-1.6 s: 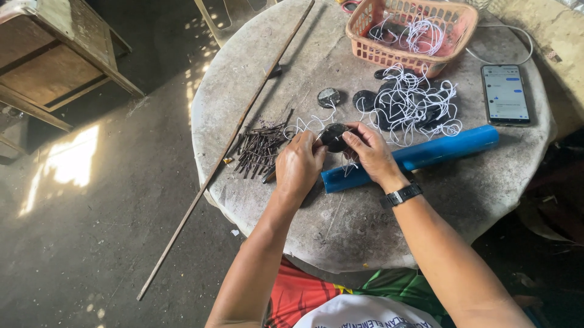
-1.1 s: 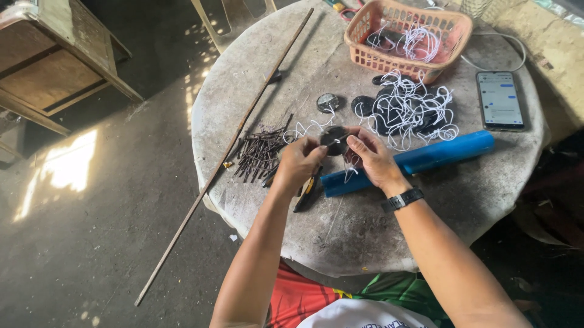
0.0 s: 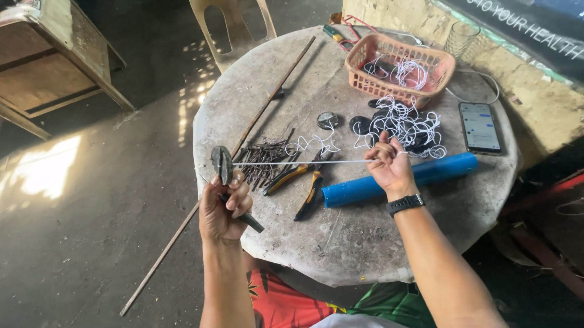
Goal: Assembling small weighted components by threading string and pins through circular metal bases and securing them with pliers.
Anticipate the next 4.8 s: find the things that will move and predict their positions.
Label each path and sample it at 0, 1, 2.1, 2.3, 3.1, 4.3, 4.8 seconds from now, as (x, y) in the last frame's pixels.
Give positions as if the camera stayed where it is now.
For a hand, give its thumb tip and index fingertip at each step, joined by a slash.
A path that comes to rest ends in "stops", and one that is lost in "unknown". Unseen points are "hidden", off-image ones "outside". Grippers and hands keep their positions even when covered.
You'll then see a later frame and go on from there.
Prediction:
dark round disc: (328, 120) (328, 120) (333, 94) (327, 117) (318, 143) (261, 177) (266, 166)
white string: (301, 162) (366, 132) hidden hidden hidden hidden hidden
white string: (313, 144) (313, 144) (313, 144) (313, 144) (313, 144) (308, 143) (300, 121)
black-handled awl: (246, 219) hidden (290, 175) hidden hidden hidden hidden
left hand: (218, 175)/(230, 181) (263, 194)/(268, 189) (288, 185)/(293, 179) (299, 163)/(305, 160) (307, 164)/(311, 160) (258, 191)/(265, 192) (272, 174)/(275, 171)
right hand: (390, 136)/(382, 132) (361, 129)/(366, 131) (338, 100)/(338, 99) (331, 123)/(338, 122) (327, 153)/(332, 149) (325, 141)/(332, 139) (317, 81)/(323, 80)

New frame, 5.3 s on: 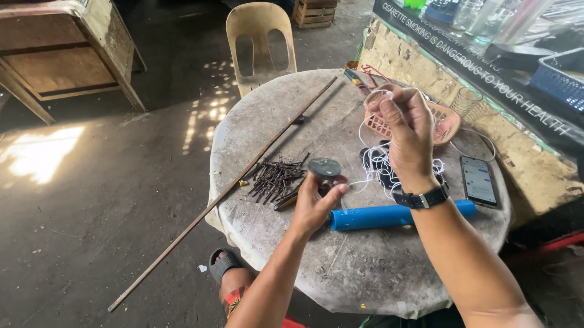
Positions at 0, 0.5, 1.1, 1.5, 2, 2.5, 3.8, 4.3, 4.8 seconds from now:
dark round disc: (324, 168) (319, 175) (283, 165) (340, 173) (340, 184) (347, 191) (342, 192) (340, 191) (346, 188)
white string: (367, 141) (397, 148) (415, 158) (384, 203) (383, 208) (383, 210) (353, 215) (352, 213) (356, 208)
left hand: (346, 185)/(335, 176) (327, 191)/(321, 180) (294, 178)/(287, 165) (346, 190)/(344, 179) (341, 195)/(342, 191) (346, 194)/(347, 199) (337, 214)/(334, 209) (330, 208)/(330, 206) (289, 179)/(284, 178)
right hand: (384, 100)/(386, 103) (465, 89)/(459, 95) (493, 106)/(489, 114) (338, 203)/(333, 183) (355, 189)/(352, 203) (361, 193)/(365, 199) (346, 199)/(343, 196) (342, 197)/(343, 196) (348, 195)/(348, 202)

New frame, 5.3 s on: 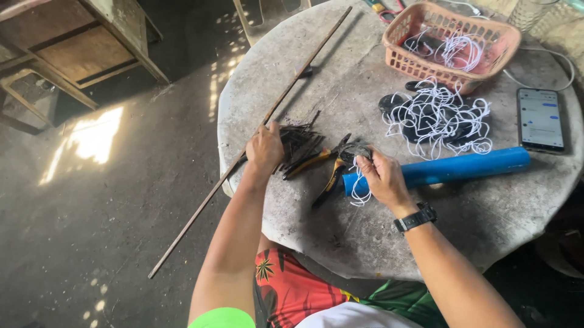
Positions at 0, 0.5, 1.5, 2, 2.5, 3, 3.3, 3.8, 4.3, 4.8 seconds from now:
dark round disc: (357, 152) (357, 151) (362, 145) (360, 146) (363, 145) (362, 145) (362, 146) (365, 142) (370, 143) (365, 148)
white string: (359, 184) (361, 183) (366, 178) (365, 181) (367, 181) (366, 182) (363, 182) (368, 184) (371, 183) (375, 183)
small dark pin: hidden (259, 122) (284, 141) (340, 148) (334, 152) (345, 151) (345, 151) (372, 139) stops
left hand: (275, 141)/(274, 132) (258, 127)/(261, 117) (286, 149)/(287, 150) (327, 153)/(329, 150) (330, 158)/(331, 156) (328, 155)/(331, 154) (331, 154)/(333, 155) (360, 159)/(349, 137) (359, 152)/(355, 141) (366, 158)/(360, 158)
right hand: (357, 159)/(359, 166) (359, 157)/(361, 166) (364, 147)/(361, 138) (364, 145)/(360, 133) (368, 144)/(363, 130) (368, 142)/(363, 131) (367, 144)/(362, 132) (372, 145)/(367, 135) (370, 139)/(368, 135) (372, 145)/(369, 140)

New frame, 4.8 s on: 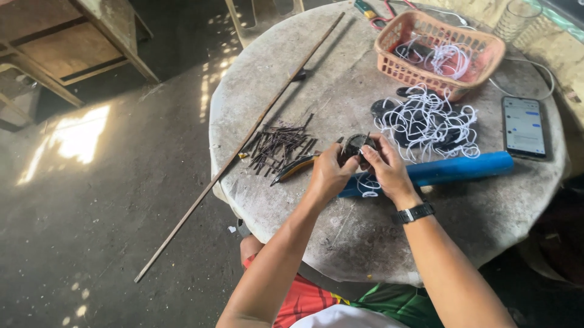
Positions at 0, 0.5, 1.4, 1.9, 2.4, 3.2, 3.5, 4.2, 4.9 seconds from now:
dark round disc: (359, 149) (267, 152) (178, 169) (177, 177) (171, 182) (183, 187) (189, 185) (282, 155) (353, 140)
white string: (368, 183) (321, 164) (264, 167) (270, 163) (265, 160) (287, 158) (290, 157) (327, 138) (379, 142)
black-handled awl: hidden (271, 207) (211, 224) (206, 228) (203, 228) (203, 226) (196, 228) (271, 204) hidden
small dark pin: (365, 142) (267, 147) (168, 161) (167, 168) (161, 173) (178, 178) (188, 179) (283, 150) (355, 139)
left hand: (359, 159)/(353, 158) (268, 162)/(271, 158) (179, 183)/(194, 183) (177, 188)/(191, 189) (169, 193)/(183, 191) (184, 199)/(197, 194) (190, 199)/(193, 198) (280, 167)/(281, 169) (345, 153)/(337, 153)
right hand: (365, 146)/(363, 141) (381, 138)/(375, 130) (346, 165)/(338, 161) (356, 149)/(352, 143) (362, 142)/(359, 142) (374, 137)/(377, 135) (373, 138)/(371, 134) (373, 141)/(367, 137) (348, 149)/(351, 163)

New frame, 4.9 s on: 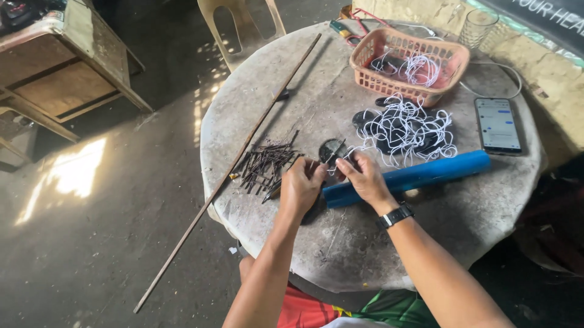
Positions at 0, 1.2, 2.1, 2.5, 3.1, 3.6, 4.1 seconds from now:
dark round disc: (333, 152) (292, 152) (157, 180) (161, 201) (314, 158) (369, 112) (341, 128)
white string: (357, 152) (329, 142) (251, 167) (252, 175) (262, 60) (367, 25) (338, 115)
black-handled awl: hidden (284, 199) (193, 218) (200, 234) (255, 228) stops
left hand: (326, 166)/(319, 166) (278, 153)/(284, 160) (151, 188)/(165, 189) (158, 205)/(167, 214) (252, 192)/(260, 188) (252, 199)/(261, 198) (253, 199)/(261, 195)
right hand: (329, 162)/(334, 174) (350, 155)/(341, 161) (350, 149)/(343, 157) (349, 148)/(342, 157) outside outside (370, 104)/(373, 113)

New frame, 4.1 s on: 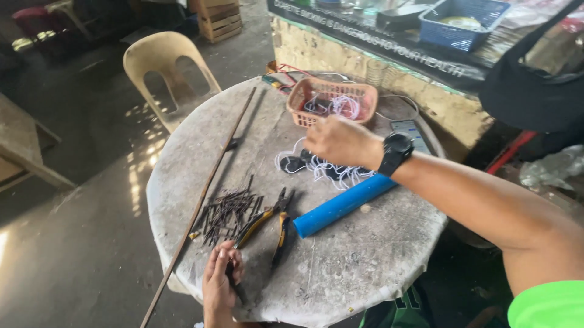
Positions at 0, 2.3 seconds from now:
white string: (292, 152) (332, 162)
right hand: (317, 138)/(321, 145) (339, 173)/(341, 165)

